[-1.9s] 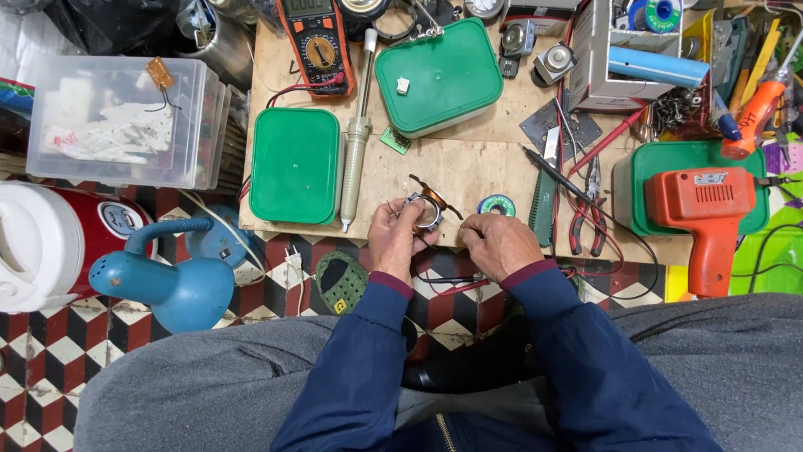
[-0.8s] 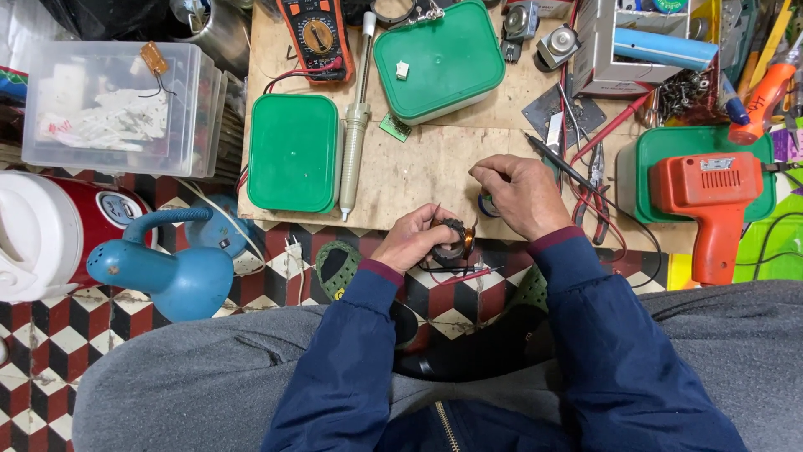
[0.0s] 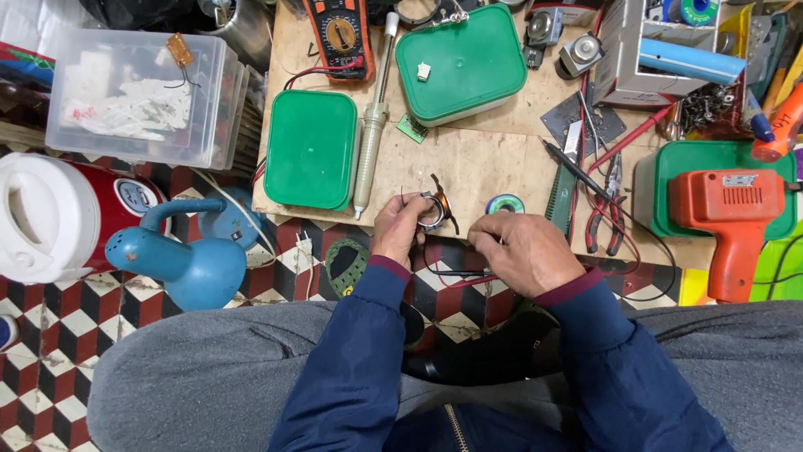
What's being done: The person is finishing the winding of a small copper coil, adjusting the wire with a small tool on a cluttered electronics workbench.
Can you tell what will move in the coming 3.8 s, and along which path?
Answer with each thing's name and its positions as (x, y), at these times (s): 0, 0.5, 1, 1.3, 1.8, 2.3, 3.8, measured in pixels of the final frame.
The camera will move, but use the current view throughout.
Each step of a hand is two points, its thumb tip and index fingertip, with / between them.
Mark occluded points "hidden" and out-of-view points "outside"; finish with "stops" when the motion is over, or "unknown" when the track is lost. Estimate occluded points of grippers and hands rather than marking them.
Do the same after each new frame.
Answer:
copper coil on black plastic bobbin: (433, 210) (422, 204) (426, 204) (443, 215) (462, 240) (452, 232) (430, 211)
left hand: (428, 203)/(424, 199) (419, 194)/(413, 193) (424, 191)/(418, 192) (445, 201)/(441, 198) (465, 230)/(463, 222) (454, 225)/(451, 217) (430, 198)/(425, 199)
right hand: (478, 232)/(474, 247) (477, 241)/(474, 253) (478, 241)/(472, 250) (479, 218)/(466, 226) (483, 192)/(475, 193) (484, 194)/(476, 197) (471, 245)/(463, 248)

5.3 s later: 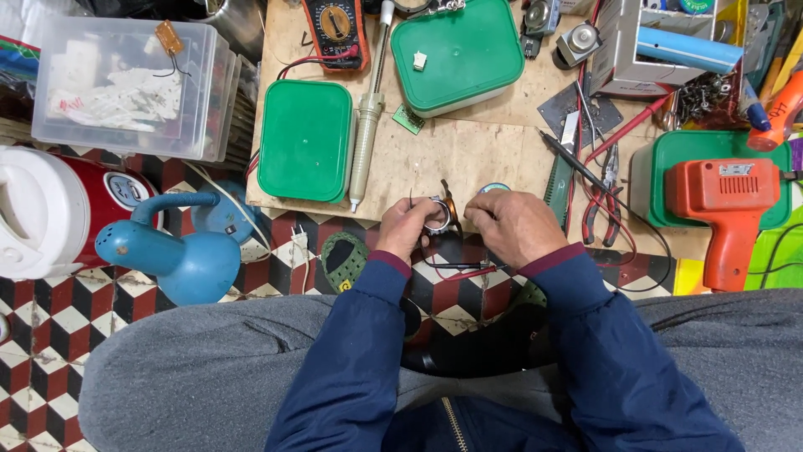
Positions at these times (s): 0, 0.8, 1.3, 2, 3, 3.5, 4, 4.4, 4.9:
copper coil on black plastic bobbin: (439, 215) (423, 203) (438, 211) (453, 235) (432, 211) (432, 204) (421, 205) stops
left hand: (437, 206)/(432, 204) (420, 192)/(414, 194) (439, 197)/(437, 198) (456, 227)/(452, 223) (431, 199)/(425, 200) (442, 189)/(425, 189) (429, 178)/(417, 188) (424, 180)/(418, 187) (417, 177)/(414, 184)
right hand: (475, 213)/(469, 220) (464, 240)/(461, 246) (472, 214)/(461, 218) (479, 184)/(470, 187) (462, 229)/(463, 240) (460, 231)/(465, 244) (465, 234)/(462, 243) stops

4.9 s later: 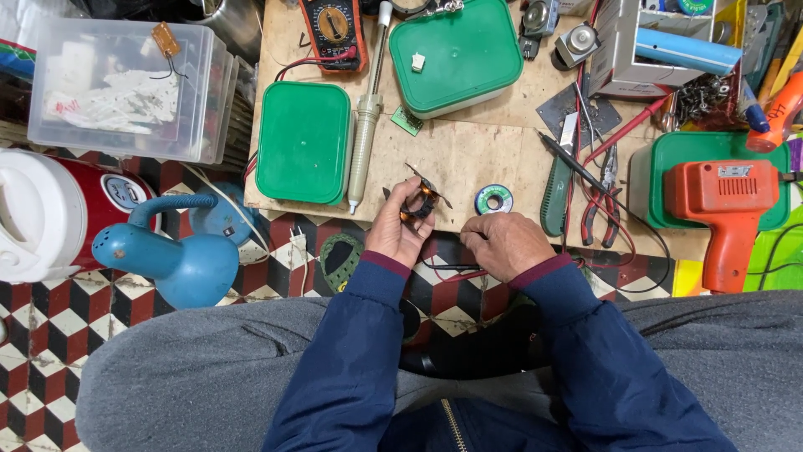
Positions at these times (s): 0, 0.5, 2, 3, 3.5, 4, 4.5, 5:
left hand: (417, 177)/(413, 184) (404, 168)/(416, 178) (401, 170)/(410, 179) (415, 171)/(413, 181) (414, 171)/(413, 181) (407, 177)/(415, 182) (414, 175)/(416, 184) (416, 176)/(420, 188)
right hand: (467, 236)/(465, 244) (465, 236)/(463, 244) (451, 208)/(456, 176) (445, 210)/(451, 198) (443, 208)/(450, 199) (440, 210)/(442, 196) (440, 212)/(449, 200) (446, 207)/(449, 195)

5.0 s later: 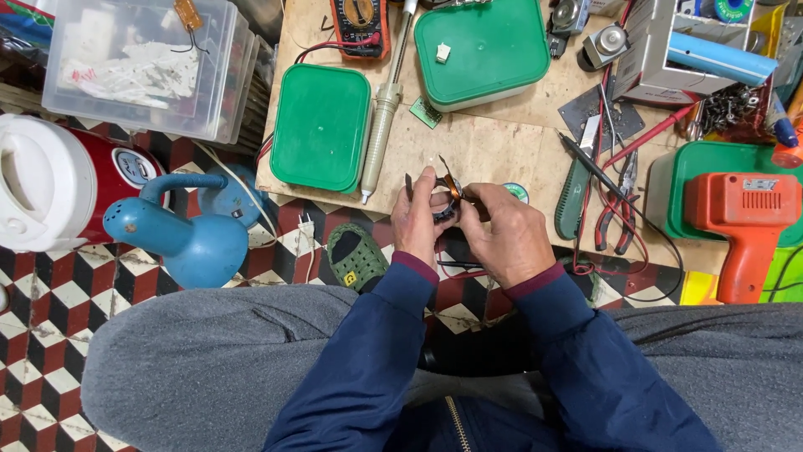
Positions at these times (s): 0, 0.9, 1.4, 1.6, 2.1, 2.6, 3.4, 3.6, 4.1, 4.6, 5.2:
copper coil on black plastic bobbin: (442, 201) (443, 201) (444, 200) (443, 201) (443, 201) (438, 197) (429, 190) (428, 188) (461, 213) (465, 225) (457, 215)
left hand: (433, 168)/(434, 181) (432, 170)/(433, 183) (436, 168)/(433, 181) (434, 169)/(435, 182) (435, 168)/(435, 183) (425, 172)/(434, 183) (413, 165)/(424, 177) (410, 166)/(420, 178) (467, 182)/(466, 187) (472, 205)/(464, 205) (463, 193)/(453, 200)
right hand: (463, 202)/(466, 189) (464, 204)/(467, 193) (462, 208)/(468, 192) (464, 206)/(467, 194) (461, 206)/(467, 195) (479, 190)/(477, 186) (470, 211)/(467, 215) (472, 208)/(469, 214) (486, 184)/(482, 193) (488, 176)/(490, 188) (483, 197)/(487, 209)

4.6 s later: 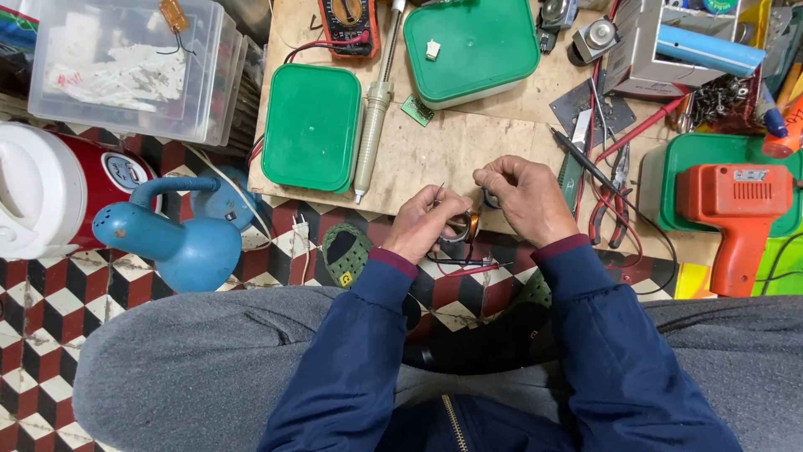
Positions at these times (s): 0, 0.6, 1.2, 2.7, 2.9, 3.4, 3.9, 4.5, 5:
copper coil on black plastic bobbin: (458, 225) (450, 215) (437, 196) (460, 203) (462, 197) (453, 181) (442, 170) (433, 171) (431, 174)
left hand: (464, 204)/(456, 205) (455, 193)/(445, 200) (432, 171)/(427, 180) (473, 199)/(463, 178) (482, 212)/(468, 173) (468, 196)/(450, 178) (455, 181)/(437, 174) (452, 177)/(427, 169) (444, 175)/(425, 173)
right hand: (480, 175)/(482, 188) (475, 196)/(479, 208) (473, 209)/(472, 219) (476, 149)/(472, 154) (476, 141)/(470, 144) (492, 144)/(487, 156) (484, 187)/(482, 205) (489, 201)/(487, 213) (485, 207)/(483, 216)

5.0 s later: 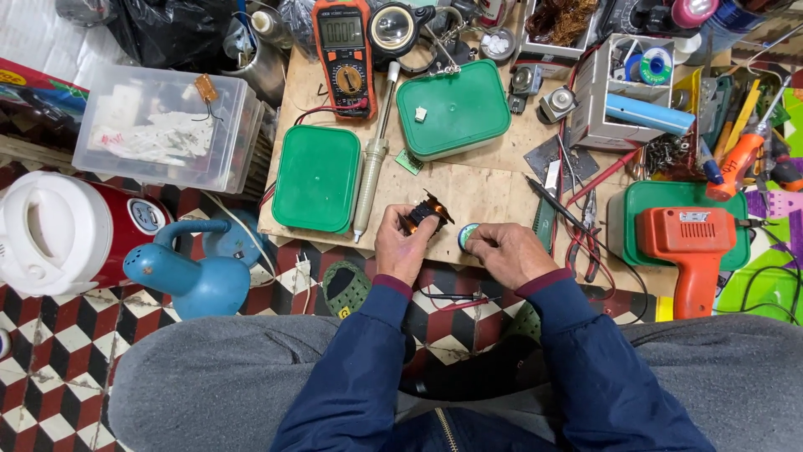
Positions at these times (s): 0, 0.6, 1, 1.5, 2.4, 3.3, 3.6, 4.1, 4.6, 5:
copper coil on black plastic bobbin: (424, 217) (425, 224) (431, 227) (450, 248) (433, 238) (425, 228) (422, 224) (425, 229) (449, 249) (449, 257)
left hand: (436, 218)/(419, 216) (425, 216)/(417, 216) (430, 215)/(426, 217) (449, 246)/(444, 240) (432, 233)/(428, 230) (426, 220)/(420, 220) (419, 214)/(415, 216) (423, 214)/(419, 217) (451, 244)/(444, 242) (449, 249)/(444, 247)
right hand: (474, 246)/(473, 255) (464, 254)/(458, 258) (466, 246)/(461, 252) (469, 218)/(463, 217) (465, 239)/(465, 243) (460, 252)/(457, 257) (460, 255)/(456, 260) (457, 253)/(450, 259) (471, 229)/(459, 229) (471, 215)/(463, 214)

